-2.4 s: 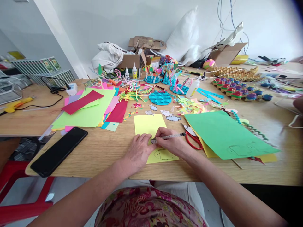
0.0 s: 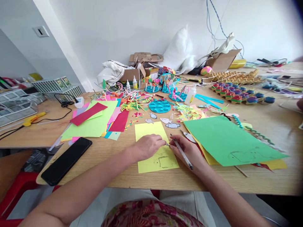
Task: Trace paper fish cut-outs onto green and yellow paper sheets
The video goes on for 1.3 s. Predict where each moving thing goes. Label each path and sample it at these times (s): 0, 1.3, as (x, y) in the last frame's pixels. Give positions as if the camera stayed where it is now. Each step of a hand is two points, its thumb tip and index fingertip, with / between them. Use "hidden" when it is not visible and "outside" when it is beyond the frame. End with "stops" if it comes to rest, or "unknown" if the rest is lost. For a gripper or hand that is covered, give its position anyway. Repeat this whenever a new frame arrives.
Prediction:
clear pen with black ends: (182, 152) (183, 161)
left hand: (158, 144)/(163, 145) (154, 148)/(156, 150)
right hand: (171, 145)/(170, 140) (169, 152)/(167, 153)

